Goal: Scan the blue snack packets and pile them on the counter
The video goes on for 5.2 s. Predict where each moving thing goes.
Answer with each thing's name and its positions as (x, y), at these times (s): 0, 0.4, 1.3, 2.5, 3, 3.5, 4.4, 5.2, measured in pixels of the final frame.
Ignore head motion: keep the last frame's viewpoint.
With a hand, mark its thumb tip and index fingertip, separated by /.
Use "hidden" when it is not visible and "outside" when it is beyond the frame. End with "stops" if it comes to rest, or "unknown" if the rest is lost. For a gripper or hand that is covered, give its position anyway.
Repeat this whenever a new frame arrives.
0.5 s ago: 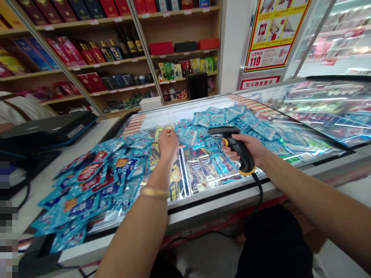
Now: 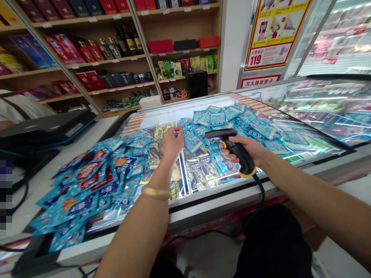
black and yellow barcode scanner: (235, 148) (235, 148) (178, 158) (238, 143) (238, 143) (237, 148) (237, 148) (168, 161)
blue snack packet with red label: (191, 140) (193, 139) (117, 158) (132, 151) stops
blue snack packet: hidden hidden hidden (197, 140) (195, 139) (192, 138) (192, 139) (93, 146)
left hand: (181, 132)/(183, 132) (184, 132)/(184, 132) (122, 160)/(125, 156) (200, 135)/(195, 141) unknown
right hand: (228, 140)/(224, 147) (228, 140)/(224, 144) (168, 150)/(166, 157) (233, 134)/(227, 138) (233, 136)/(228, 139) (230, 140)/(226, 146) (230, 140)/(226, 145) (161, 155)/(159, 160)

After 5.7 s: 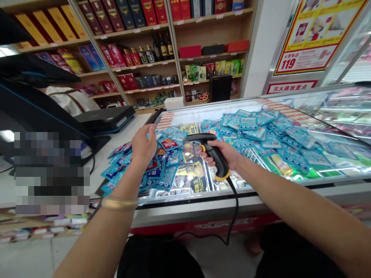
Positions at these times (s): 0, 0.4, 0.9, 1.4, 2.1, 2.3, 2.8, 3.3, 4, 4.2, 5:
black and yellow barcode scanner: (212, 151) (274, 149) (281, 146) (281, 148) (278, 152) (278, 153) (277, 154) (228, 148) (220, 147) (260, 146) (369, 150)
blue snack packet: hidden hidden (237, 143) (229, 135) (226, 134) (225, 134) (224, 133) (167, 121) hidden hidden hidden
left hand: (153, 127)/(158, 128) (229, 138)/(228, 136) (234, 148)/(240, 144) (217, 138)/(221, 134) unknown
right hand: (206, 144)/(204, 148) (267, 140)/(262, 142) (275, 138)/(269, 140) (275, 140)/(269, 142) (273, 145)/(265, 149) (272, 145)/(265, 150) (270, 146)/(264, 150) (221, 140)/(218, 144) (214, 138)/(213, 143) (253, 136)/(250, 141) outside/(359, 142)

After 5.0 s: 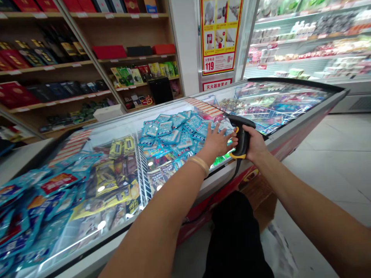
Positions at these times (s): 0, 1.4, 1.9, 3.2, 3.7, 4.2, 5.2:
black and yellow barcode scanner: (242, 134) (172, 150) (159, 144) (157, 147) (148, 164) (148, 160) (121, 161)
blue snack packet: hidden (140, 156) (132, 153) (103, 158) (105, 157) (107, 157) (3, 198)
left hand: (233, 144)/(233, 133) (141, 163)/(137, 148) (136, 162)/(126, 153) (93, 161)/(89, 160) (109, 156)/(109, 152) (108, 157)/(108, 152) (50, 174)/(61, 162)
right hand: (240, 126)/(237, 130) (165, 143)/(163, 147) (151, 137)/(149, 141) (151, 140)/(149, 144) (138, 157)/(141, 164) (138, 154)/(138, 161) (110, 153)/(108, 159)

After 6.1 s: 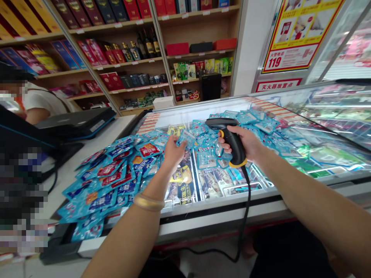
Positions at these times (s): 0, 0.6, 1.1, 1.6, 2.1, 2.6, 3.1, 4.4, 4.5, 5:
black and yellow barcode scanner: (231, 138) (228, 142) (227, 140) (185, 150) (208, 140) (247, 139) (242, 149) (183, 150) (178, 155) (208, 139)
blue snack packet: (187, 139) (192, 135) (188, 132) (126, 145) hidden hidden hidden hidden hidden hidden
blue snack packet: (206, 158) (206, 158) (206, 158) (206, 158) (206, 158) (206, 158) (189, 145) (115, 142) (118, 148) hidden
left hand: (186, 141)/(180, 140) (191, 142)/(186, 141) (182, 139)/(180, 137) (122, 152)/(128, 148) (147, 144)/(153, 137) (210, 163)/(198, 147) (192, 142)/(183, 137) (120, 140)/(128, 136) (123, 150)/(131, 143) (137, 135)/(143, 129)
right hand: (224, 129)/(221, 134) (220, 135)/(218, 140) (220, 131)/(217, 136) (176, 141)/(174, 147) (199, 131)/(197, 135) (240, 131)/(236, 136) (236, 143)/(230, 149) (173, 142)/(172, 149) (167, 146)/(166, 152) (198, 130)/(197, 135)

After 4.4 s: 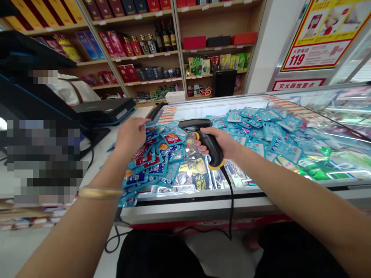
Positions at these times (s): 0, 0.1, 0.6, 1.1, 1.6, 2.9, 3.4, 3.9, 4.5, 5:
black and yellow barcode scanner: (208, 139) (201, 143) (232, 130) (275, 133) (274, 137) (270, 137) (218, 140) (213, 143) (265, 128) (273, 132)
blue snack packet: hidden hidden hidden (224, 138) (219, 132) (216, 127) (159, 115) (160, 132) (162, 131) hidden
blue snack packet: hidden hidden hidden hidden hidden hidden hidden hidden (236, 146) (244, 145)
left hand: (147, 127)/(153, 123) (148, 136)/(154, 130) (166, 122)/(170, 118) (232, 141)/(218, 140) (220, 135)/(210, 129) (214, 129)/(208, 124) (156, 118)/(158, 111) (162, 137)/(159, 126) (228, 138)/(226, 131) (244, 153)/(238, 140)
right hand: (199, 131)/(197, 137) (192, 134)/(191, 140) (223, 121)/(220, 127) (269, 128)/(262, 132) (265, 132)/(259, 137) (263, 132)/(255, 137) (208, 133)/(207, 139) (203, 135)/(202, 141) (259, 120)/(253, 124) (266, 124)/(262, 127)

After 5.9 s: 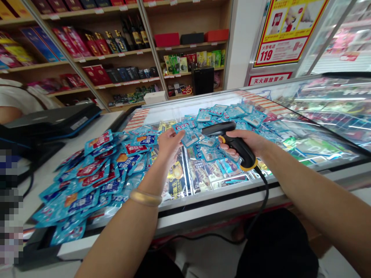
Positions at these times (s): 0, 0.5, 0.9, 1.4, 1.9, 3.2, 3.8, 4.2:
black and yellow barcode scanner: (234, 141) (233, 141) (204, 147) (189, 150) (236, 132) (233, 142) (227, 141) (206, 148)
blue snack packet: (187, 134) (185, 132) (131, 136) (132, 155) stops
blue snack packet: hidden hidden hidden hidden (204, 148) (185, 133) (175, 128) (93, 150)
left hand: (187, 132)/(183, 130) (184, 131)/(183, 131) (130, 139)/(134, 134) (134, 157)/(136, 150) (205, 151)/(200, 144) (188, 137)/(185, 134) (178, 132)/(174, 126) (87, 161)/(98, 144)
right hand: (226, 136)/(222, 143) (226, 135)/(221, 141) (196, 141)/(194, 146) (180, 143)/(178, 149) (230, 124)/(226, 128) (224, 135)/(220, 142) (220, 134)/(215, 140) (199, 142)/(196, 147)

